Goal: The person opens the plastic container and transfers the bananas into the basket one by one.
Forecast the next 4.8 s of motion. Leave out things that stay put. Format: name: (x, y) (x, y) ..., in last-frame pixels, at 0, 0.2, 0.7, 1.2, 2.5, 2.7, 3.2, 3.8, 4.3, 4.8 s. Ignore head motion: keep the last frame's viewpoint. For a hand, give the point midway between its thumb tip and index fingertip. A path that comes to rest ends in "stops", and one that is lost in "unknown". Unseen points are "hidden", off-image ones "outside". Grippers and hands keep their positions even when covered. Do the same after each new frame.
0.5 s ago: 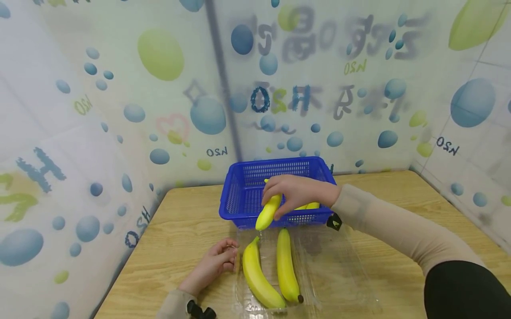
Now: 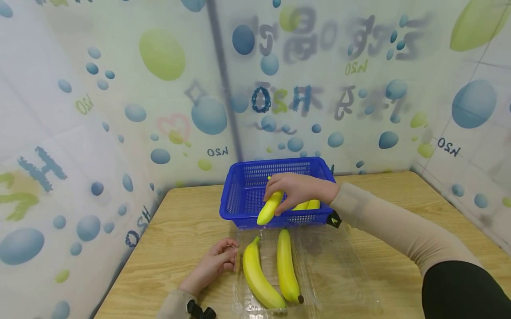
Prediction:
yellow banana: (271, 205) (271, 203) (273, 201) (276, 197) (277, 195) (279, 195) (280, 195) (284, 192) (281, 190) (279, 188)
right hand: (266, 209) (266, 208) (268, 205) (270, 202) (273, 199) (274, 200) (275, 200) (279, 197) (277, 193) (274, 191)

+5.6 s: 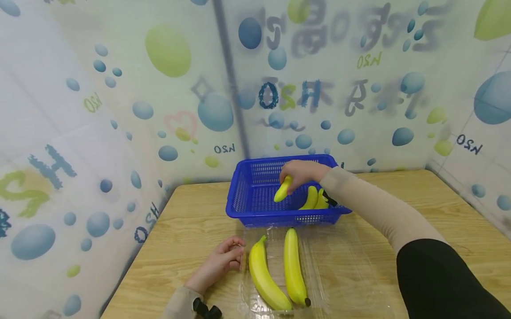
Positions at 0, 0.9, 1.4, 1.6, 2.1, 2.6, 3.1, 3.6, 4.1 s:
yellow banana: (285, 187) (288, 195) (292, 200) (294, 201) (297, 202) (301, 198) stops
right hand: (280, 190) (283, 199) (288, 204) (290, 205) (290, 203) (289, 186) (293, 208) (299, 219) (300, 216)

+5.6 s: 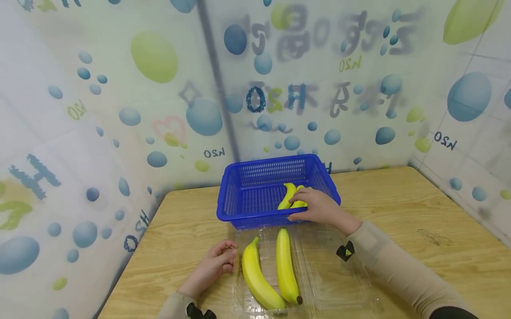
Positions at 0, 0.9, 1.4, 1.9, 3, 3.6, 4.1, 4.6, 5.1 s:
yellow banana with dark tip: (284, 267) (284, 267) (284, 271) (281, 271) (272, 269) (270, 269) stops
right hand: (285, 212) (273, 262) (276, 271) (276, 272) (267, 267) (263, 267) (263, 268) (261, 269) (263, 264)

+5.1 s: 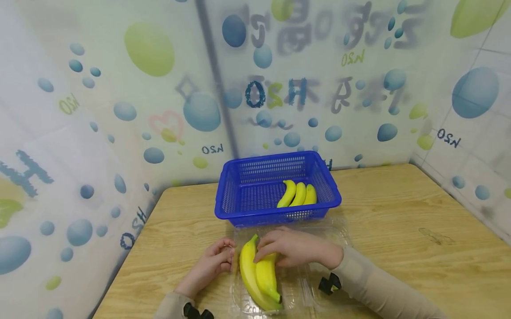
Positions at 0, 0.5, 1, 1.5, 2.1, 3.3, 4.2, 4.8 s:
yellow banana with dark tip: (265, 268) (266, 266) (266, 265) (267, 264) (268, 261) (270, 256) (272, 251) (273, 247)
right hand: (262, 264) (262, 262) (262, 260) (262, 259) (263, 258) (266, 250) (268, 243) (269, 238)

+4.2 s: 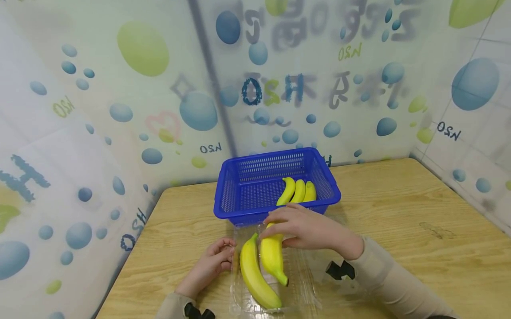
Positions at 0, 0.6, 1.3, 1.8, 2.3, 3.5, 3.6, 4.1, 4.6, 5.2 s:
yellow banana with dark tip: (271, 250) (272, 246) (273, 241) (271, 238) (270, 232) (260, 218) (259, 216) (254, 210) (253, 201) (251, 194)
right hand: (267, 242) (268, 237) (269, 234) (269, 231) (266, 227) (257, 214) (257, 213) (252, 207) (251, 201) (249, 193)

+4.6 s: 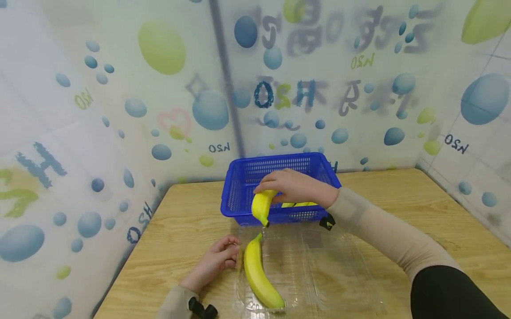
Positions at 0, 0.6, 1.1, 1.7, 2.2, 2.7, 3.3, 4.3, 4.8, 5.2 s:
yellow banana with dark tip: (262, 201) (260, 194) (257, 188) (253, 183) (254, 180) (251, 183) (250, 185) (253, 192) stops
right hand: (260, 201) (258, 194) (255, 188) (252, 183) (251, 180) (250, 183) (250, 185) (251, 192) stops

